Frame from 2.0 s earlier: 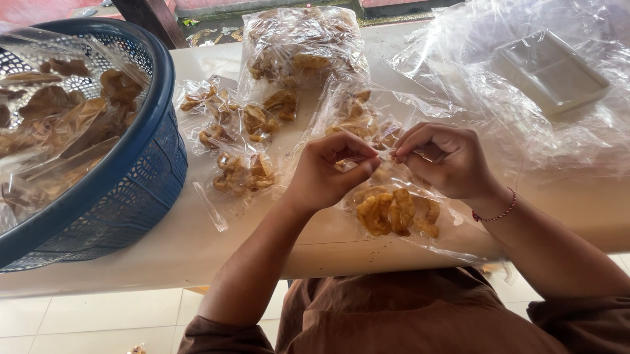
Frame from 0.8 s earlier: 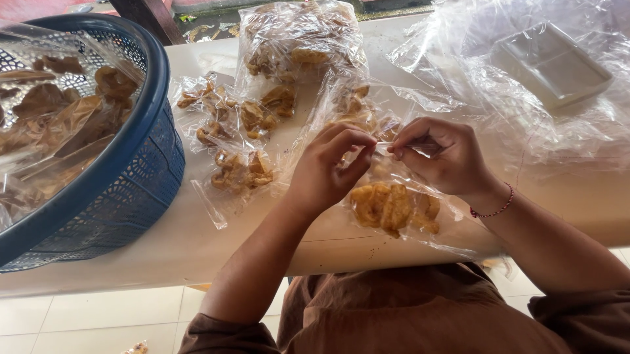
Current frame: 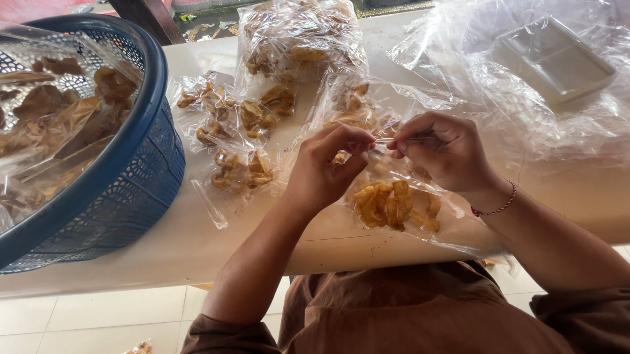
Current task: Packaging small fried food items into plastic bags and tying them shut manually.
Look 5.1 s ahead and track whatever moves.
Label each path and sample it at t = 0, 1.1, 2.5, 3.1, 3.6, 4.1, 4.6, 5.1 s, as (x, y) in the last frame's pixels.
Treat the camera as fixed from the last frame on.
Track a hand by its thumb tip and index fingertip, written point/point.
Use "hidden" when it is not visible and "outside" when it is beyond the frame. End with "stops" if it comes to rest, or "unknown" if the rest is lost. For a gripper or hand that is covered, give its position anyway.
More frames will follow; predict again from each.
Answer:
small clear bag of golden fried snacks: (384, 198) (384, 198) (385, 199) (385, 200) (384, 201) (388, 190) (400, 196) (397, 195)
left hand: (367, 146)/(373, 143) (372, 149)/(376, 143) (377, 149)/(381, 147) (373, 160)/(371, 158) (372, 158)/(367, 157) (374, 162)/(368, 136) (382, 152)/(376, 138) (369, 143)/(374, 143)
right hand: (397, 147)/(397, 138) (396, 148)/(396, 140) (395, 150)/(394, 140) (388, 160)/(388, 151) (391, 150)/(391, 156) (405, 133)/(407, 130) (398, 144)/(397, 136) (394, 145)/(395, 136)

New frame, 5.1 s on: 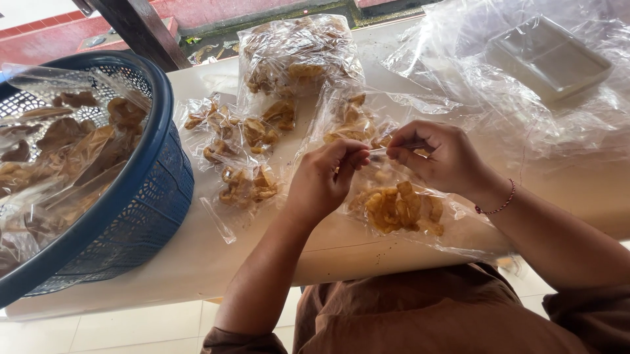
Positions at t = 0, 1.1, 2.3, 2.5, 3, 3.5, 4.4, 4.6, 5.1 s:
small clear bag of golden fried snacks: (395, 202) (394, 203) (401, 208) stops
left hand: (363, 154)/(369, 152) (375, 159)/(378, 153) (375, 168)/(372, 166) (376, 167)/(370, 166) (380, 168)/(376, 170) (379, 174)/(376, 173) (381, 170)/(378, 174) (377, 177)/(376, 177) (378, 173)/(374, 178)
right hand: (389, 153)/(390, 145) (389, 159)/(390, 146) (384, 163)/(387, 165) (387, 161)/(388, 169) (389, 167)/(386, 162) (386, 172)/(385, 166) (389, 167)/(387, 165) (386, 167)/(384, 170) (389, 172)/(391, 172)

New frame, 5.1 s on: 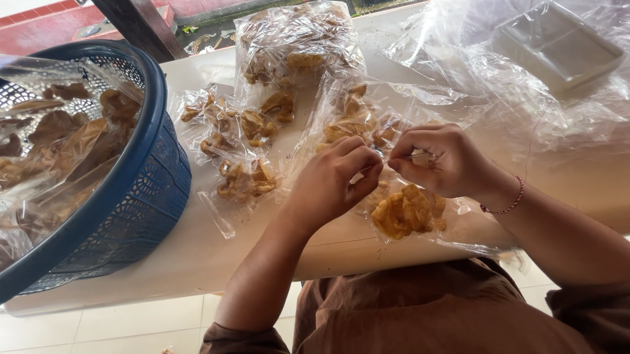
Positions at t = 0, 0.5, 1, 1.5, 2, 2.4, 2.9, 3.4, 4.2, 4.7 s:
small clear bag of golden fried snacks: (405, 206) (407, 205) (402, 198) (403, 193) (395, 199) (391, 186) (387, 187) (387, 189) (401, 192) (399, 199)
left hand: (379, 166)/(375, 171) (378, 171)/(378, 172) (372, 167)/(372, 166) (376, 169)/(373, 164) (374, 172)/(374, 167) (374, 158)/(377, 154) (372, 156)/(375, 151) (366, 152)/(364, 154) (371, 167)/(367, 166) (378, 166)/(375, 167)
right hand: (391, 165)/(393, 165) (388, 165)/(389, 166) (399, 161)/(394, 153) (397, 156)/(403, 158) (396, 171)/(392, 158) (406, 156)/(412, 157) (392, 156)/(394, 152) (393, 151)/(386, 145) (396, 156)/(398, 160) (391, 168)/(387, 153)

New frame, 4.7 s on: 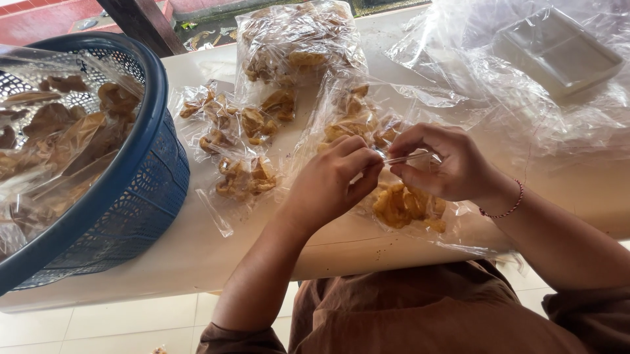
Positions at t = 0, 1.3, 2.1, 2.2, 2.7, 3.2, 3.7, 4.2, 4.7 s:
left hand: (380, 167)/(377, 168) (383, 164)/(385, 160) (380, 167)/(370, 169) (381, 167)/(371, 168) (382, 165)/(381, 165) (380, 176)/(378, 177) (384, 164)/(393, 155) (380, 179)/(382, 172) (380, 161)/(386, 160)
right hand: (393, 169)/(390, 154) (400, 161)/(403, 160) (393, 171)/(390, 159) (394, 169)/(395, 162) (395, 169)/(398, 161) (390, 171)/(390, 162) (399, 161)/(401, 155) (394, 169)/(396, 168) (407, 155)/(405, 149)

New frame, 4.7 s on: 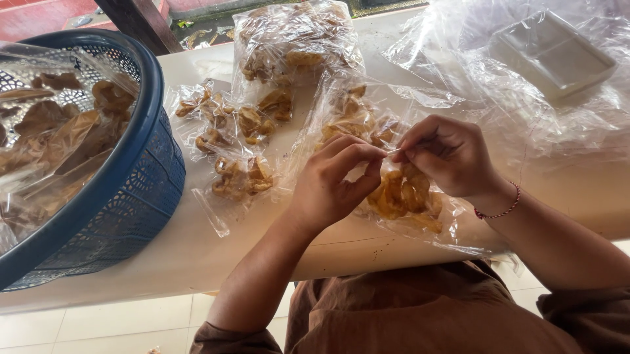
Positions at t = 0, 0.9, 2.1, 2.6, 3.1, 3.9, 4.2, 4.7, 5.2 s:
small clear bag of golden fried snacks: (399, 190) (394, 190) (397, 182) (382, 174) (398, 178) (611, 183) (562, 183) (472, 150) (446, 158)
large clear bag holding snack packets: (378, 144) (378, 144) (378, 144) (378, 144) (378, 144) (387, 154) (387, 152) (393, 152) (395, 162)
left hand: (379, 160)/(385, 160) (380, 163)/(379, 160) (380, 167)/(375, 164) (368, 159)/(352, 146) (377, 159)/(355, 154) (513, 201)/(506, 217) (528, 182)/(521, 192) (542, 216)/(523, 194) (376, 101)/(355, 73)
right hand: (406, 154)/(404, 148) (392, 165)/(393, 152) (396, 159)/(394, 158) (393, 173)/(380, 155) (415, 185)/(396, 151) outside/(613, 151) (562, 198)/(537, 159) (572, 164)/(538, 150) (477, 149)/(448, 153)

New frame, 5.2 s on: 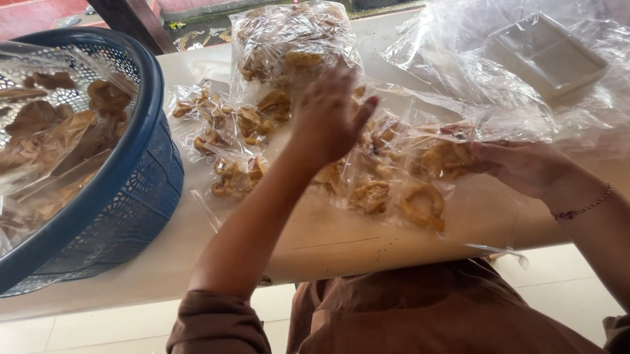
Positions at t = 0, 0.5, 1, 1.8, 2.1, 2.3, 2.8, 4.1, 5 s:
small clear bag of golden fried snacks: (445, 157) (423, 144) (374, 116) (354, 114) (349, 111) (353, 104) (353, 107) (353, 107) hidden
small clear packet of brown fried snacks: (264, 114) (264, 114) (264, 114) (264, 114) (264, 114) (264, 114) (264, 114) (273, 93) (327, 93)
left hand: (377, 101)/(355, 73) (359, 125)/(339, 93) (356, 122)/(335, 93) (362, 125)/(336, 87) (364, 128)/(340, 87) (362, 129)/(339, 88) (345, 119)/(348, 80) (294, 99)/(277, 78) (307, 95)/(305, 89)
right hand: (475, 149)/(446, 153) (439, 136)/(434, 130) (385, 132)/(386, 92) (368, 124)/(347, 97) (367, 112)/(352, 99) (367, 107)/(358, 88) (383, 142)/(366, 113) (579, 163)/(545, 166) (387, 162)/(368, 111)

